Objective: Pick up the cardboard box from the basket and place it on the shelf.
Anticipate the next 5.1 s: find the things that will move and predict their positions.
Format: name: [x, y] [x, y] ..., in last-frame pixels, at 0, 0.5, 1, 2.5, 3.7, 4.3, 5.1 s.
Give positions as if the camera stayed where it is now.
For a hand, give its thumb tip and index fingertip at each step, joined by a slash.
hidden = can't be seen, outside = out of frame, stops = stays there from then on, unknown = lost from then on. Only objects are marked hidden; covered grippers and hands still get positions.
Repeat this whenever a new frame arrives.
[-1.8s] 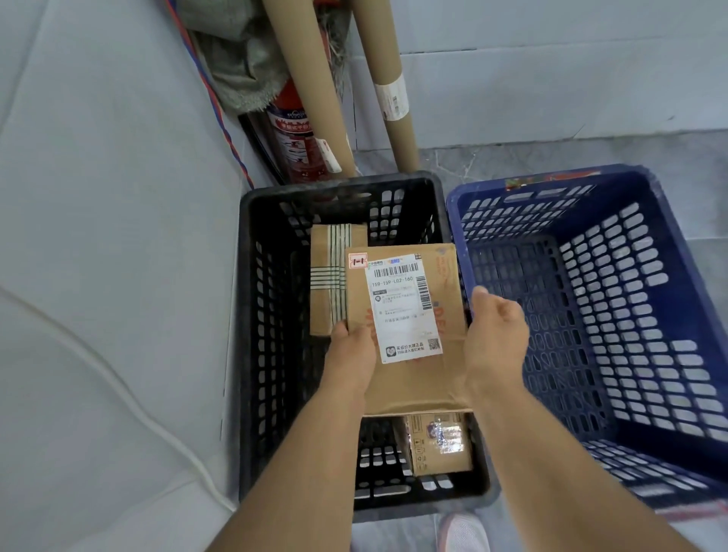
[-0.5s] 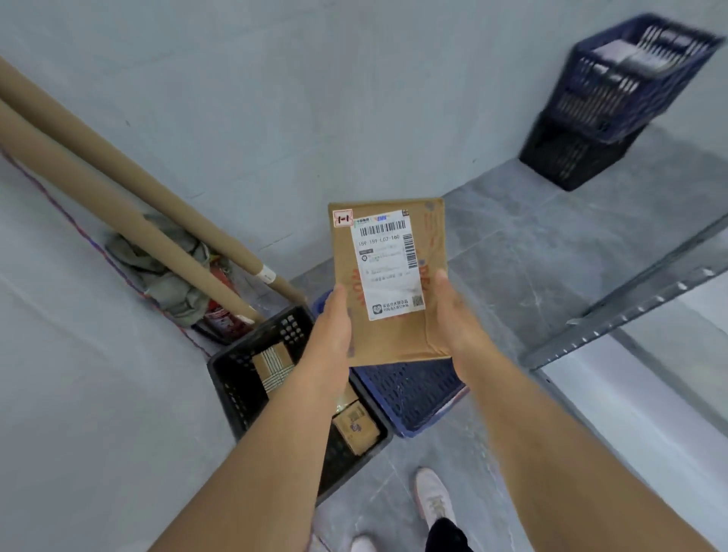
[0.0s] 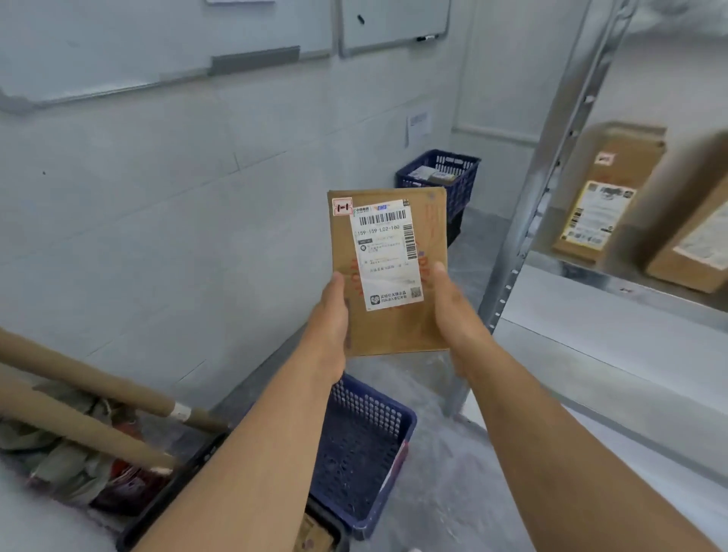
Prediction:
large flat cardboard box labeled 1-1: [389, 271] [564, 185] outside outside outside outside outside
left hand: [338, 268]/[374, 275] [474, 176]/[515, 192] [606, 51]/[664, 75] outside outside outside outside
right hand: [439, 258]/[416, 273] [642, 168]/[574, 199] outside/[712, 100] outside outside outside outside

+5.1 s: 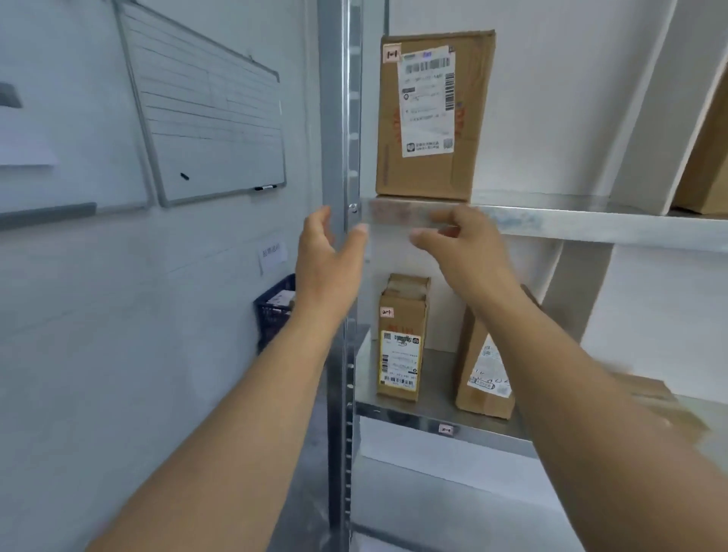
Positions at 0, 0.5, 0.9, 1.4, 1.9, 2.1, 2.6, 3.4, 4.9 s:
left hand: [358, 222]/[326, 200] [46, 480]/[23, 484] outside outside outside outside outside outside outside
right hand: [411, 224]/[425, 206] [100, 452]/[119, 443] outside outside outside outside outside outside outside

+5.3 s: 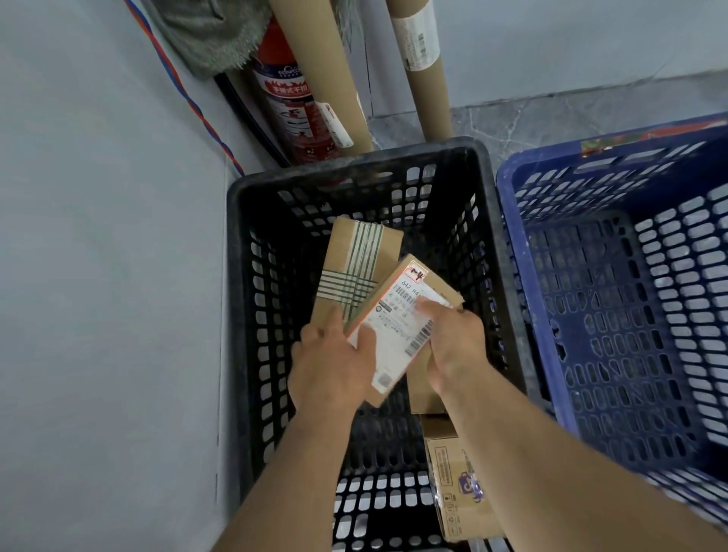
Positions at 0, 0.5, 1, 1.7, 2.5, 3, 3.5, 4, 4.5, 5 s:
small cardboard box with orange-edged label 1-4: [398, 328] [417, 321] [442, 329] hidden hidden hidden hidden hidden hidden hidden
left hand: [359, 320]/[336, 298] [385, 322]/[387, 319] [403, 329]/[428, 317] unknown
right hand: [417, 303]/[420, 304] [433, 325]/[409, 331] [472, 332]/[429, 324] unknown

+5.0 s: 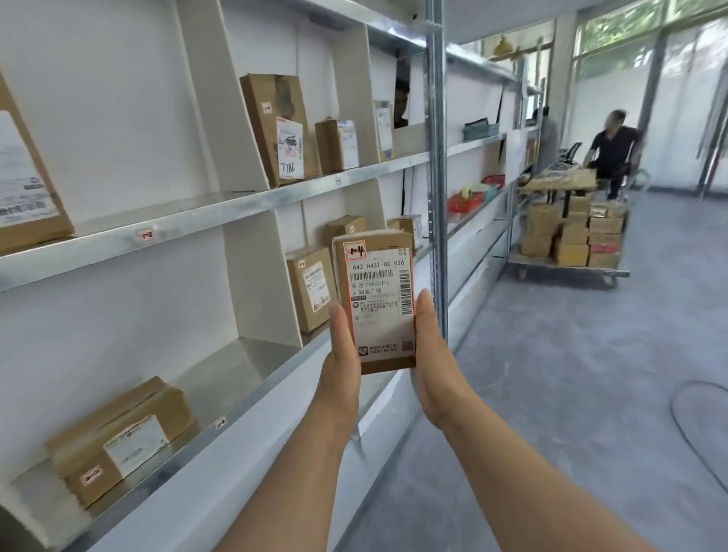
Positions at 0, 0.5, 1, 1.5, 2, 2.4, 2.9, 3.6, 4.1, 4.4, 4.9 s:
small cardboard box with orange-edged label 1-4: [377, 302] [456, 224] [484, 191] [471, 169] [444, 151] [416, 133] [390, 134] [369, 144] stops
left hand: [341, 299]/[394, 290] [461, 196]/[483, 203] [493, 167]/[507, 170] [474, 151]/[484, 153] [458, 132]/[454, 136] [451, 111]/[439, 115] [440, 107]/[426, 115] [412, 150]/[400, 135] [406, 151]/[396, 143] [407, 150]/[396, 141] [425, 139]/[410, 129]
right hand: [419, 292]/[372, 296] [509, 202]/[472, 207] [530, 168]/[503, 172] [503, 149]/[485, 151] [478, 132]/[459, 135] [464, 113]/[449, 114] [444, 112]/[428, 114] [419, 148]/[411, 138] [412, 149]/[404, 138] [414, 148]/[406, 137] [428, 137]/[423, 130]

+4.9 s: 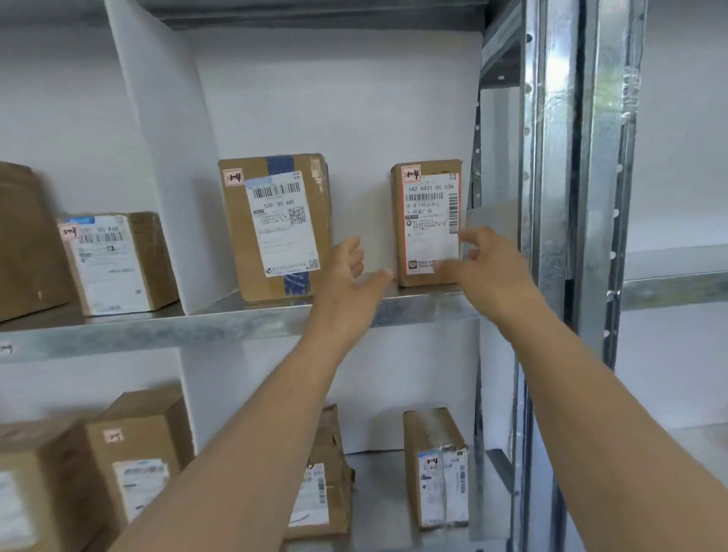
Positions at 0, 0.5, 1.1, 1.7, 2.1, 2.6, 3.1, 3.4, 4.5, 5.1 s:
left hand: [391, 266]/[359, 230] outside/[51, 405] unknown
right hand: [435, 259]/[452, 229] [156, 357]/[143, 353] unknown

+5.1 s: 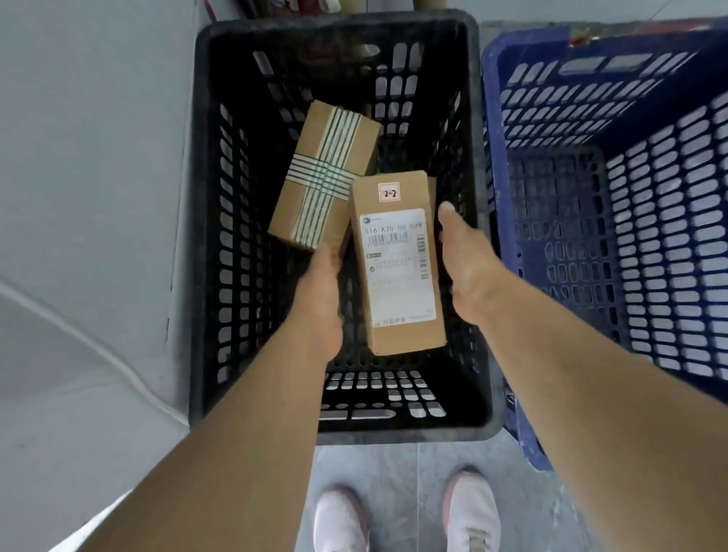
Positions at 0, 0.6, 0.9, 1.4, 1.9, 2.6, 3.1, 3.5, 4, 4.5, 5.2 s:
tall narrow cardboard box labeled 2-2: [398, 264] [399, 259] [449, 287] hidden hidden hidden hidden hidden hidden hidden hidden
left hand: [328, 234]/[353, 245] [360, 242]/[397, 255] [372, 267]/[457, 282] unknown
right hand: [444, 209]/[421, 230] [432, 240]/[405, 270] [527, 267]/[435, 314] unknown

